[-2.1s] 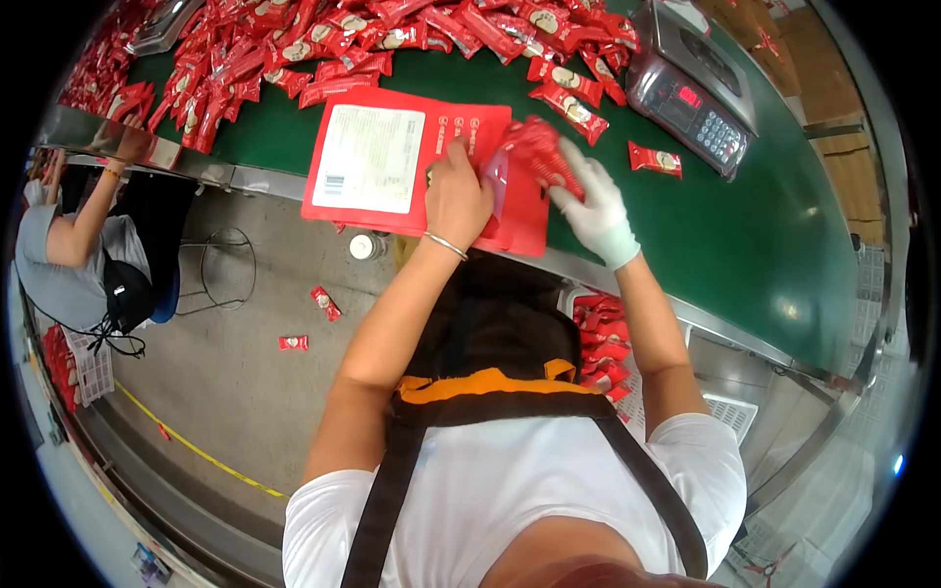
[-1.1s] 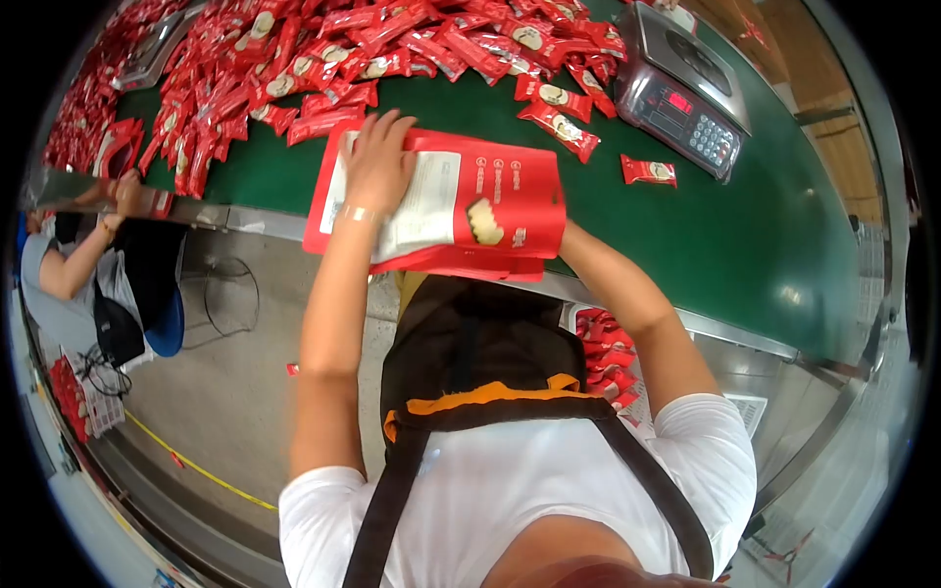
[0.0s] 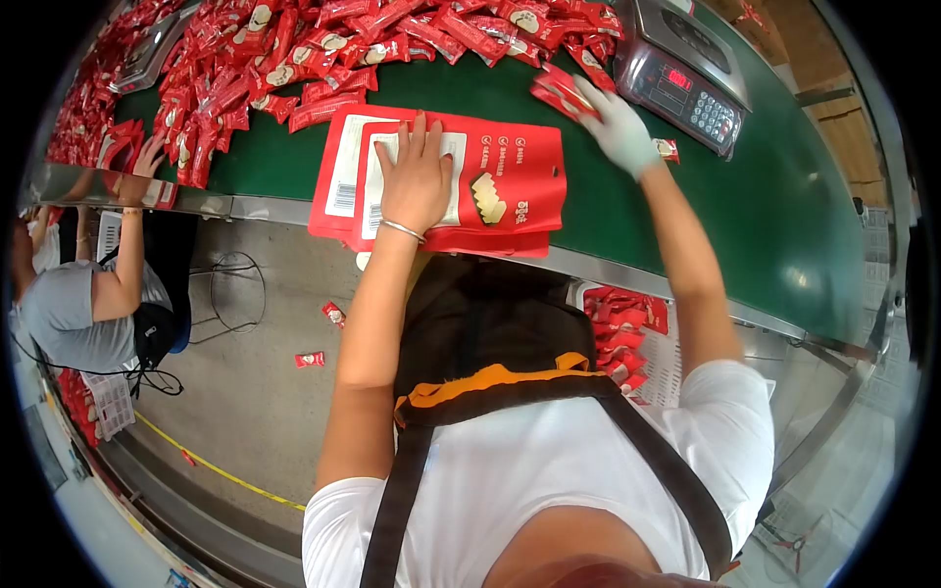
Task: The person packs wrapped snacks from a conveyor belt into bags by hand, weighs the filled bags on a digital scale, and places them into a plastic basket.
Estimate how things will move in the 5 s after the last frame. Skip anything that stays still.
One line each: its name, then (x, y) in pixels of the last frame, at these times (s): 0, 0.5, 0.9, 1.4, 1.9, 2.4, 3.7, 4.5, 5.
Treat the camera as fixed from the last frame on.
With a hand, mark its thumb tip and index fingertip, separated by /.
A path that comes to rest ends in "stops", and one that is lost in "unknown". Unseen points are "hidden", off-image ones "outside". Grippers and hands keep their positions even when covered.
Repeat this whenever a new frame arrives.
red wrapped snack: (666, 150) (666, 150) (632, 135) (584, 72) hidden hidden (593, 190) hidden hidden
left hand: (445, 155)/(432, 120) (460, 156)/(450, 111) (464, 159)/(456, 123) (462, 157)/(454, 125) (456, 156)/(451, 121) (457, 155)/(453, 123) (462, 155)/(453, 121) (485, 160)/(467, 114) (523, 128)/(518, 116)
right hand: (588, 119)/(580, 80) (498, 198)/(482, 185) (647, 147)/(645, 116) (590, 93)/(589, 59) (549, 182)/(536, 154) (525, 217)/(527, 181) (607, 196)/(601, 166) (470, 176)/(464, 152) (586, 142)/(576, 133)

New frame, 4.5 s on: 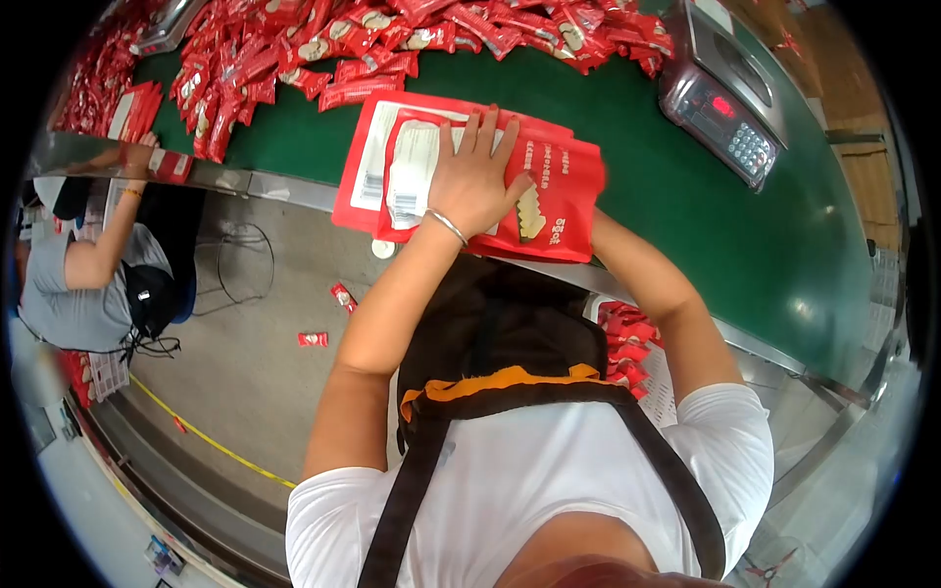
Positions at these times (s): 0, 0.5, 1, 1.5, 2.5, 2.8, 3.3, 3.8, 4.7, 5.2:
red snack bag with white label: (491, 182) (516, 179) (763, 94) (766, 112) (830, 330) (726, 423) (644, 384) hidden hidden hidden
heap of red wrapped snacks: hidden hidden hidden hidden hidden hidden hidden (605, 52) (484, 42) (616, 95)
left hand: (527, 167)/(514, 116) (571, 140)/(567, 127) (582, 262)/(592, 218) (584, 263)/(590, 217) (584, 261)/(592, 216) (579, 257)/(595, 219) (578, 255)/(593, 217) (565, 245)/(573, 197) (456, 24)/(424, 24) (617, 101)/(581, 84)
right hand: (507, 179)/(503, 153) (634, 165)/(623, 153) (768, 96)/(753, 97) (721, 191)/(707, 190) (859, 291)/(856, 279) (736, 434)/(735, 431) (673, 364)/(673, 358) (699, 289)/(710, 273) (524, 50)/(529, 12) (649, 144)/(659, 106)

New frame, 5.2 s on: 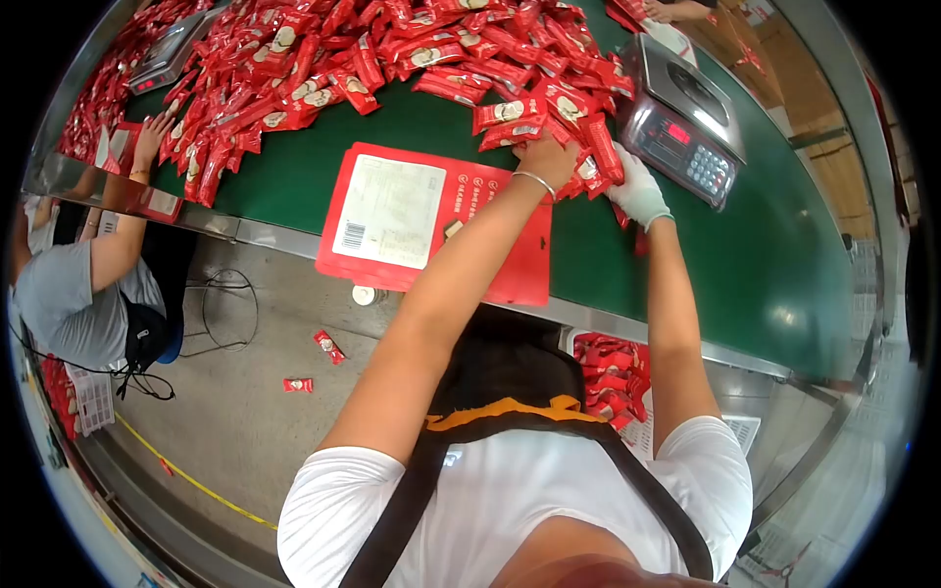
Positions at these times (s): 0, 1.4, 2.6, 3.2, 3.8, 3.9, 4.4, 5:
red snack bag with white label: (423, 220) (416, 217) (412, 220) (469, 232) (445, 225) stops
handful of red wrapped snacks: hidden (432, 120) (526, 240) hidden hidden hidden hidden hidden
handful of red wrapped snacks: hidden hidden (535, 155) (535, 155) (535, 155) (535, 155) (556, 166) (573, 247)
left hand: (575, 142)/(542, 128) (504, 273)/(499, 242) (489, 244)/(482, 236) (480, 175)/(482, 169) (445, 197)/(436, 155) stops
right hand: (608, 179)/(616, 141) (449, 133)/(436, 110) (554, 269)/(543, 243) (499, 245)/(486, 226) (492, 255)/(481, 240) (535, 195)/(532, 182) (575, 191)/(574, 161) (579, 263)/(569, 239)

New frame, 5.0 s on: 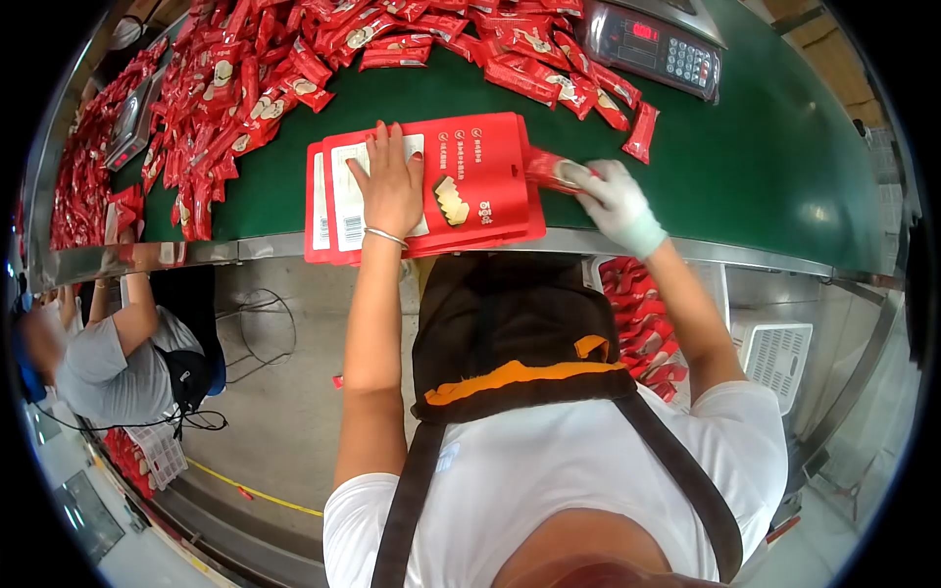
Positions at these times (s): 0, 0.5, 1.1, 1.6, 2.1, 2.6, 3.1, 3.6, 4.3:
red wrapped snack: hidden hidden hidden (528, 73) (528, 73) (510, 78) (512, 161) hidden hidden
left hand: (415, 155)/(390, 126) (424, 156)/(412, 124) unknown
right hand: (567, 185)/(546, 162) (526, 112)/(514, 103) (566, 106)/(549, 72) (507, 156)/(498, 141) (487, 169)/(484, 165) (531, 74)/(523, 54) (511, 164)/(509, 156) (444, 193)/(433, 184) (503, 124)/(521, 83)

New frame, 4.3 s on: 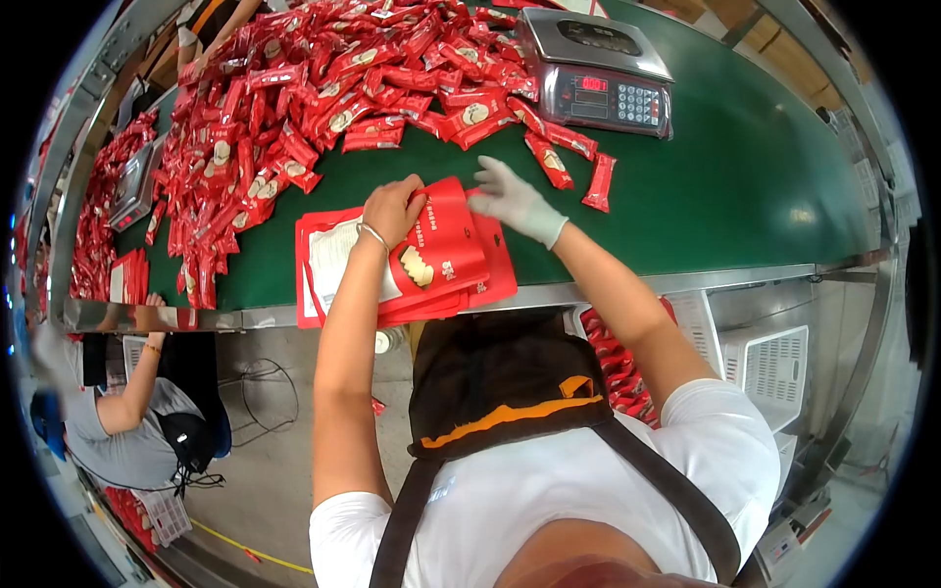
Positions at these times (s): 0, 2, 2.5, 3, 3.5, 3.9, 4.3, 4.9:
red snack bag with white label: (400, 247) hidden (723, 392) hidden hidden hidden hidden hidden
red snack bag with white label: (397, 301) (397, 301) (397, 301) (397, 301) (382, 257) (372, 260) (371, 267) (367, 268)
red wrapped snack: (600, 182) (600, 182) (600, 182) (600, 182) (612, 138) (522, 149) (524, 162) (475, 213)
left hand: (426, 198)/(423, 192) (520, 283)/(508, 243) (514, 279)/(509, 243) (489, 262)/(483, 230) (470, 280)/(466, 250) (449, 284)/(443, 260) (454, 257)/(430, 235) (440, 260)/(426, 244)
right hand: (469, 197)/(484, 156) (754, 120)/(749, 127) (745, 397)/(745, 387) (713, 327)/(718, 319) (605, 147)/(619, 122) (537, 168)/(530, 146) (530, 184)/(528, 155) (496, 235)/(485, 200)

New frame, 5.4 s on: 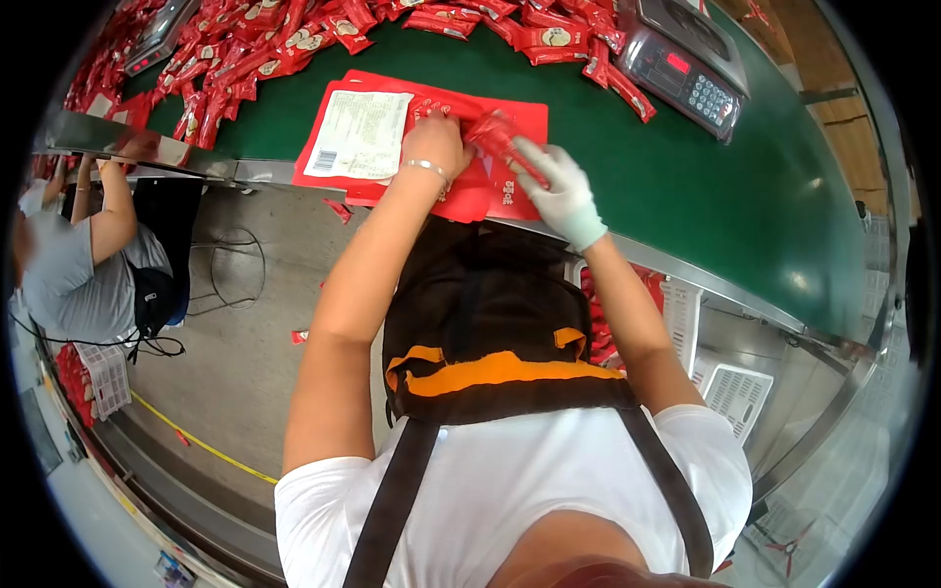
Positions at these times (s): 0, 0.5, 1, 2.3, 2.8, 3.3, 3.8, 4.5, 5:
red snack bag with white label: (394, 144) (392, 145) (395, 139) (443, 148) (441, 149) (443, 152) (442, 154) (447, 152) (435, 153)
handful of red wrapped snacks: hidden hidden hidden (562, 45) (562, 45) (553, 67) (531, 75) (570, 157) hidden
left hand: (466, 143)/(451, 122) (461, 117)/(439, 110) (463, 113)/(453, 109) (433, 93)/(437, 86) (452, 125)/(441, 87) (459, 129)/(452, 92) (461, 131)/(452, 94) (465, 133)/(455, 92) (446, 109)/(445, 83)
right hand: (523, 174)/(518, 138) (532, 180)/(505, 155) (527, 174)/(512, 143) (481, 168)/(473, 163) (552, 86)/(545, 79) (557, 64)/(563, 48) (548, 92)/(548, 55) (573, 171)/(556, 133) (477, 154)/(459, 154)

